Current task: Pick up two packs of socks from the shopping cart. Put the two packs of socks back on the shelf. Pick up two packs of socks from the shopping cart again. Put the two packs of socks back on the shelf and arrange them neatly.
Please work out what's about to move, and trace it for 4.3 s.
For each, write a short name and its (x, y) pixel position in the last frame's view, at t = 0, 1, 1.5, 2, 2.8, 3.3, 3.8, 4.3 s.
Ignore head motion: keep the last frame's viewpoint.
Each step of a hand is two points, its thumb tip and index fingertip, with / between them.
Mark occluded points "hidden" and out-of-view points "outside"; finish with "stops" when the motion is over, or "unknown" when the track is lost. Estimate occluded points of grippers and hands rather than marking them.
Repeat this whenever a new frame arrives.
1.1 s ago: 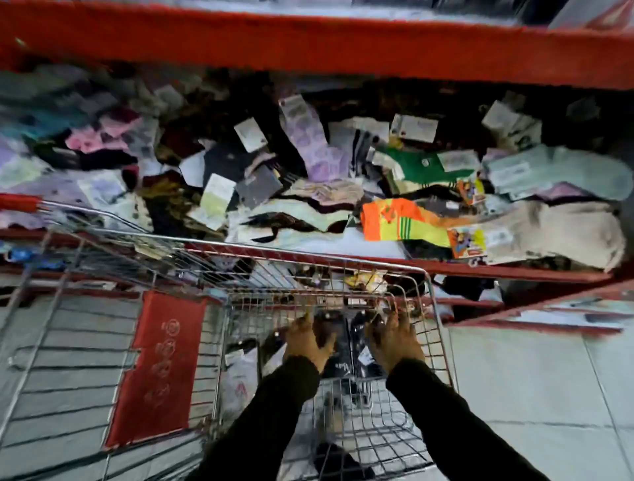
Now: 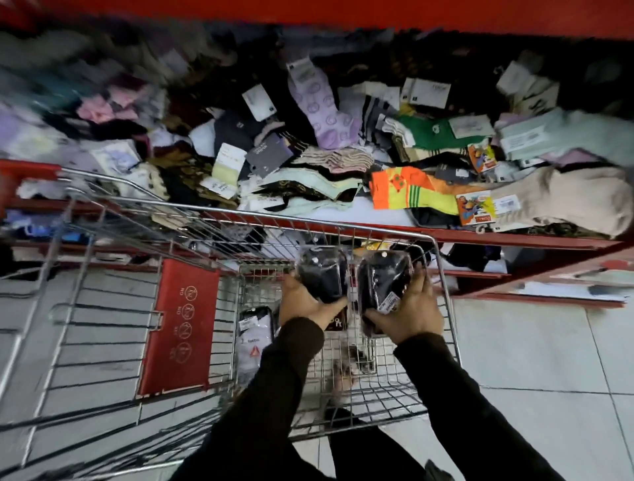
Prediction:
black Adidas sock pack: (323, 280) outside outside stops
black sock pack with white sticker: (384, 288) outside outside stops
grey Reebok sock pack with sticker: (254, 342) (254, 342) (254, 342) (254, 342) (247, 327) (233, 265) outside outside
grey and black Reebok sock pack: (287, 323) (287, 323) (287, 323) (287, 323) (292, 316) (304, 266) outside outside
left hand: (348, 299)/(308, 284) outside outside (243, 292)/(230, 279) (267, 336)/(225, 328) (261, 292)/(211, 266) (189, 8)/outside outside
right hand: (363, 309)/(423, 263) outside outside (299, 288)/(329, 260) (277, 341)/(319, 308) (288, 306)/(352, 248) (286, 24)/outside outside

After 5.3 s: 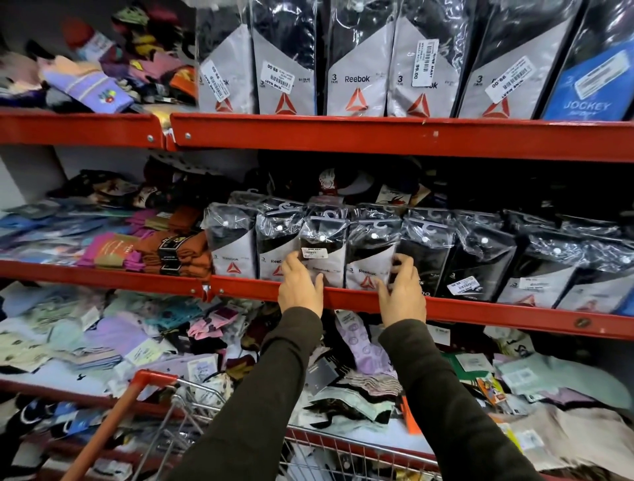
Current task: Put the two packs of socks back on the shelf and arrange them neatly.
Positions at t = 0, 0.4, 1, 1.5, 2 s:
left hand: (320, 273)/(296, 256) (320, 282)/(297, 263) (331, 262)/(319, 214) (330, 268)/(339, 214) (388, 270)/(362, 192)
right hand: (379, 278)/(394, 260) (385, 281)/(395, 261) (397, 263)/(411, 238) (359, 263)/(360, 216) (413, 254)/(434, 193)

